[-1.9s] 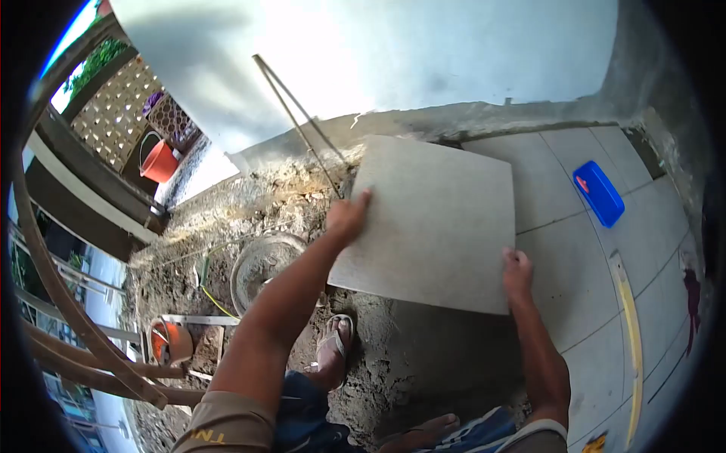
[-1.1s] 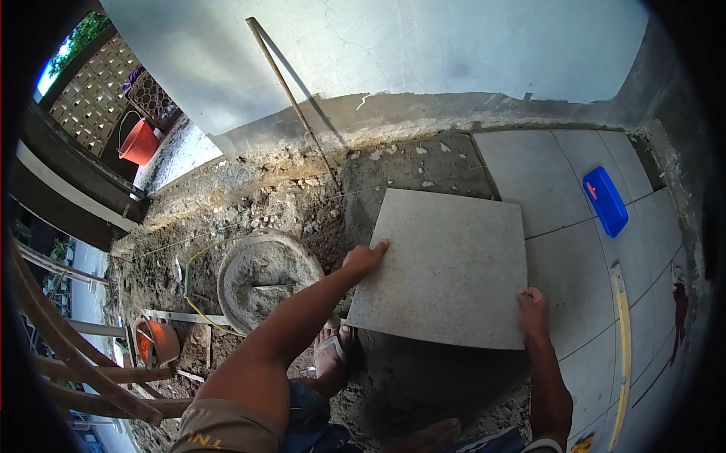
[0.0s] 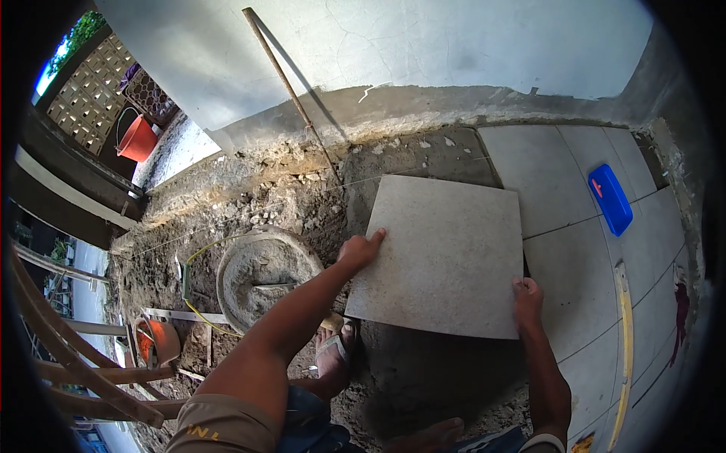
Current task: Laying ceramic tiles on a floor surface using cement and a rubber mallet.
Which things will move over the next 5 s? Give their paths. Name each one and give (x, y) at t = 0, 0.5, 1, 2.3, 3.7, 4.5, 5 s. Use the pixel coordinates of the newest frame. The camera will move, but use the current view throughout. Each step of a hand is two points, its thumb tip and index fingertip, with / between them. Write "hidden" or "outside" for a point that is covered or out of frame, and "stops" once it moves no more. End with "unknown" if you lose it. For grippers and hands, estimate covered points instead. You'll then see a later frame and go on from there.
large grey ceramic tile: (442, 254) (426, 221) (426, 201) (429, 196) (433, 197) stops
left hand: (384, 231)/(362, 249) (368, 219)/(347, 231) (366, 207)/(352, 219) (378, 200)/(360, 216) (385, 200)/(371, 214) stops
right hand: (515, 279)/(514, 284) (493, 229)/(498, 236) (491, 201)/(497, 209) (495, 193)/(502, 188) (497, 206)/(509, 200) (499, 206)/(509, 197) (501, 202)/(509, 194)

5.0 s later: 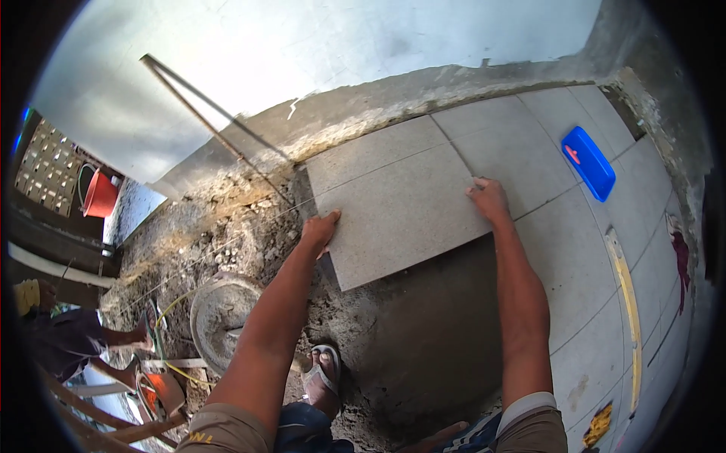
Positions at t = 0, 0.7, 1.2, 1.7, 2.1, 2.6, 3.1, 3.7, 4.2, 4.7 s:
large grey ceramic tile: (395, 199) (395, 198) (392, 197) (392, 202) (404, 202) (399, 195) (404, 196) (406, 196) (413, 192) (413, 192)
left hand: (339, 210)/(330, 227) (330, 213)/(323, 232) (331, 215)/(312, 226) (330, 213)/(309, 224) (337, 215)/(312, 220) (398, 216)/(377, 180) (401, 217)/(379, 180) (393, 216)/(377, 176) (392, 195)/(370, 150) unknown
right hand: (467, 191)/(475, 180) (463, 191)/(469, 182) (457, 192)/(468, 185) (420, 197)/(427, 188) (413, 242)/(423, 225) (405, 229)/(425, 202) (412, 180)/(443, 164) (417, 183)/(448, 167) (397, 141)/(432, 118) (409, 122)/(434, 104)

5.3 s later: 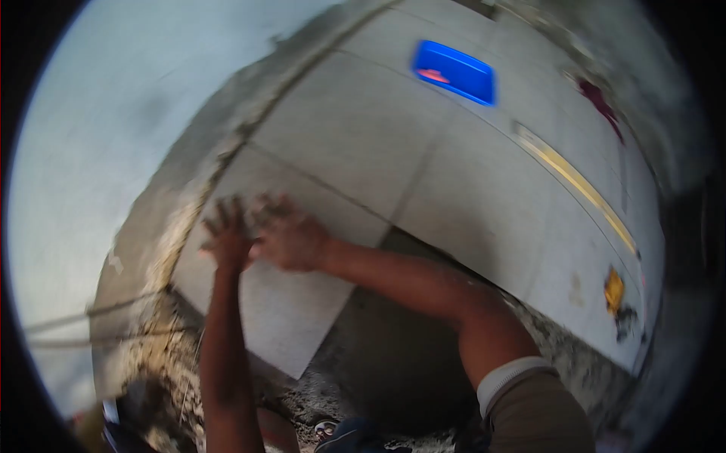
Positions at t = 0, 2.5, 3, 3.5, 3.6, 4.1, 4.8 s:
rubber mallet with wooden handle: hidden (649, 353) (624, 363) (638, 405) (636, 402) (616, 363) (282, 169)
left hand: (280, 236)/(245, 196) outside (509, 452)/(485, 446) outside outside outside (320, 225)/(262, 202)
right hand: (273, 249)/(273, 212) (606, 432)/(605, 437) (621, 363)/(622, 362) (640, 381)/(639, 385) (635, 391)/(636, 394) (618, 377)/(620, 375) (326, 200)/(335, 196)

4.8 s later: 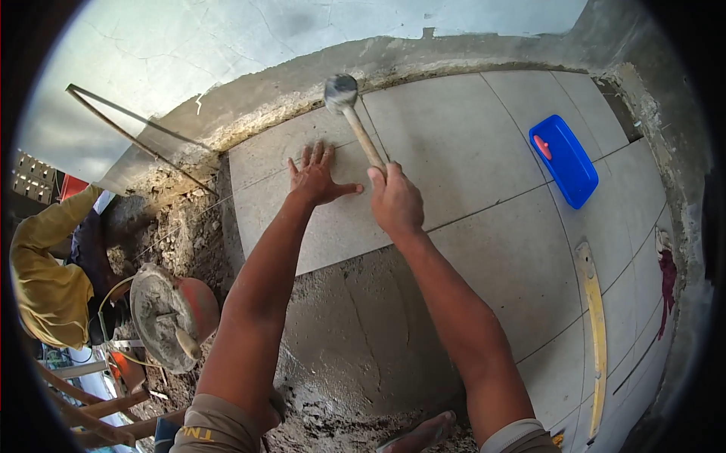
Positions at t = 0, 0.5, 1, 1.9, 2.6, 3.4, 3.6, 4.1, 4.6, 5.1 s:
rubber mallet with wooden handle: (355, 122) (337, 131) (344, 126) (352, 131) (357, 137) (377, 137) (356, 139) (348, 144) (479, 174) (487, 212)
right hand: (373, 171)/(385, 174) (358, 170)/(367, 170) (357, 167)/(366, 167) (359, 163)/(356, 177) (362, 168)/(355, 181) (385, 173)/(375, 176) (369, 172)/(360, 178) (365, 177)/(357, 181) (476, 215)/(466, 216) (484, 253)/(474, 253)

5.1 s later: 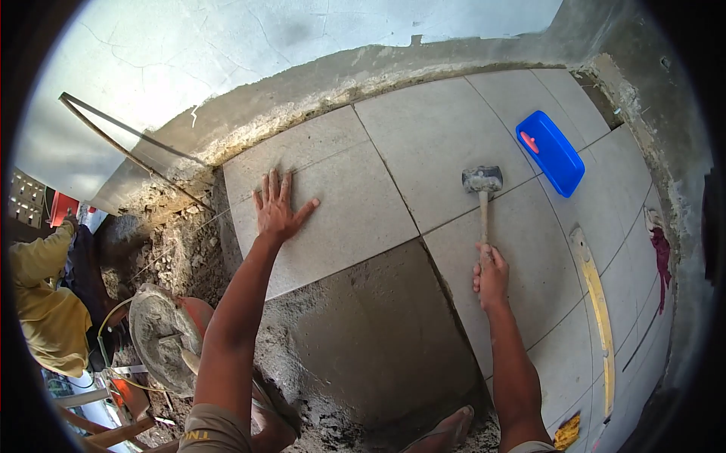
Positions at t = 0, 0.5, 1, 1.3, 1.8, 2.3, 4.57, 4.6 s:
rubber mallet with wooden handle: (483, 206) (453, 205) (386, 253) (382, 253) (379, 250) (380, 250) (329, 136) (329, 135)
right hand: (486, 245)/(475, 246) (467, 249)/(457, 252) (424, 292)/(429, 269) (420, 290)/(423, 270) (418, 286)/(422, 274) (417, 284)/(421, 267) (332, 159)/(329, 177) (333, 159)/(330, 178)

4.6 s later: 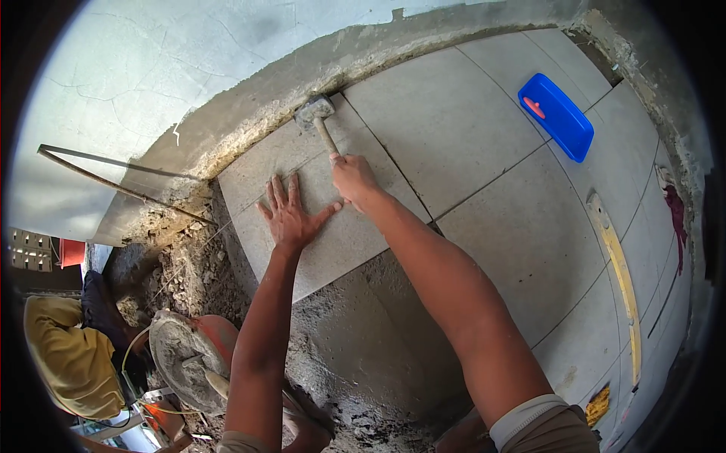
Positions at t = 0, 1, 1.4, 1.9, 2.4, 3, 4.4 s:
rubber mallet with wooden handle: (323, 130) (327, 125) (322, 128) (320, 135) (375, 184) (360, 205) (266, 181)
right hand: (331, 154)/(331, 175) (332, 144)/(331, 165) (330, 149)/(329, 169) (328, 155)/(327, 176) (399, 231)/(402, 241) (396, 251)/(399, 226) (297, 207)/(304, 188)

